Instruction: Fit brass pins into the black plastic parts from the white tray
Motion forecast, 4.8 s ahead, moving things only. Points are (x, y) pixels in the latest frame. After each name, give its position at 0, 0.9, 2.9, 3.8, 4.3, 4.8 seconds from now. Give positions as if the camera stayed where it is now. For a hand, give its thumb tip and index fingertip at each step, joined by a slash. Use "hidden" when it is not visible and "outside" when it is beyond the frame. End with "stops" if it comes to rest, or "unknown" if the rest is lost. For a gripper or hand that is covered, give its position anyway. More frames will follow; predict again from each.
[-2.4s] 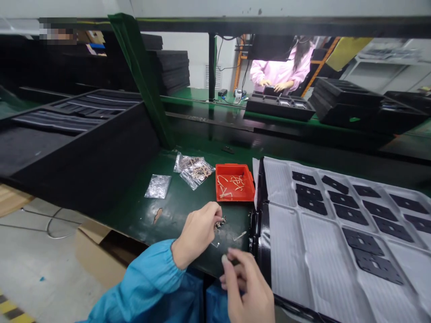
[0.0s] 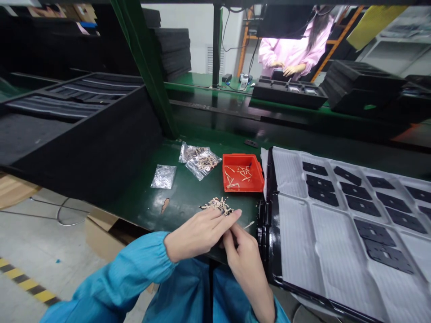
black plastic plate: (323, 196) (323, 196) (244, 195) (227, 233) stops
left hand: (219, 225)/(241, 211) (193, 192)/(200, 182) (250, 188)/(248, 188) (231, 219)/(234, 229) (227, 220)/(233, 231) (226, 216)/(228, 233)
right hand: (227, 226)/(216, 230) (252, 240)/(242, 234) (288, 254)/(278, 259) (234, 227)/(231, 234) (233, 227)/(229, 234) (229, 226)/(228, 227)

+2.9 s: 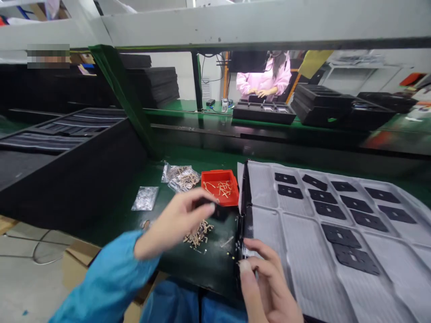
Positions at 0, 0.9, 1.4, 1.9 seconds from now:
black plastic plate: (215, 210) (196, 247) (195, 248) (198, 245)
left hand: (215, 203)/(215, 204) (197, 235)/(206, 247) (194, 237)/(205, 248) (195, 233)/(200, 251)
right hand: (247, 265)/(241, 273) (204, 243)/(201, 251) (203, 244)/(200, 251) (200, 243)/(199, 244)

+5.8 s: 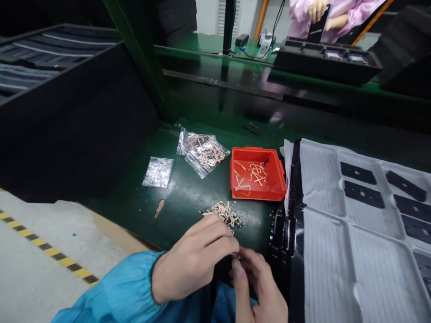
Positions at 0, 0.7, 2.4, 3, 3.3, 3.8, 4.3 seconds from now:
black plastic plate: (364, 195) (364, 195) (277, 164) (238, 262) (233, 260) (233, 261) (231, 266)
left hand: (224, 241)/(241, 256) (228, 244)/(237, 255) (314, 181)/(308, 181) (252, 266)/(245, 266) (245, 266)/(242, 267) (231, 258)/(241, 265) (230, 252)/(233, 267)

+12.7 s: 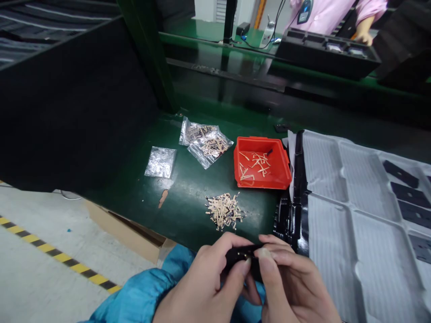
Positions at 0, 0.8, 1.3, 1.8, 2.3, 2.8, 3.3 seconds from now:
black plastic plate: (242, 258) (246, 260) (241, 259) (240, 257) (245, 275) (255, 320) outside
left hand: (252, 256)/(256, 253) (240, 251)/(255, 252) (236, 244)/(243, 262) (237, 241)/(239, 257) (241, 261)/(237, 263) outside outside
right hand: (262, 256)/(267, 261) (252, 265)/(263, 263) unknown

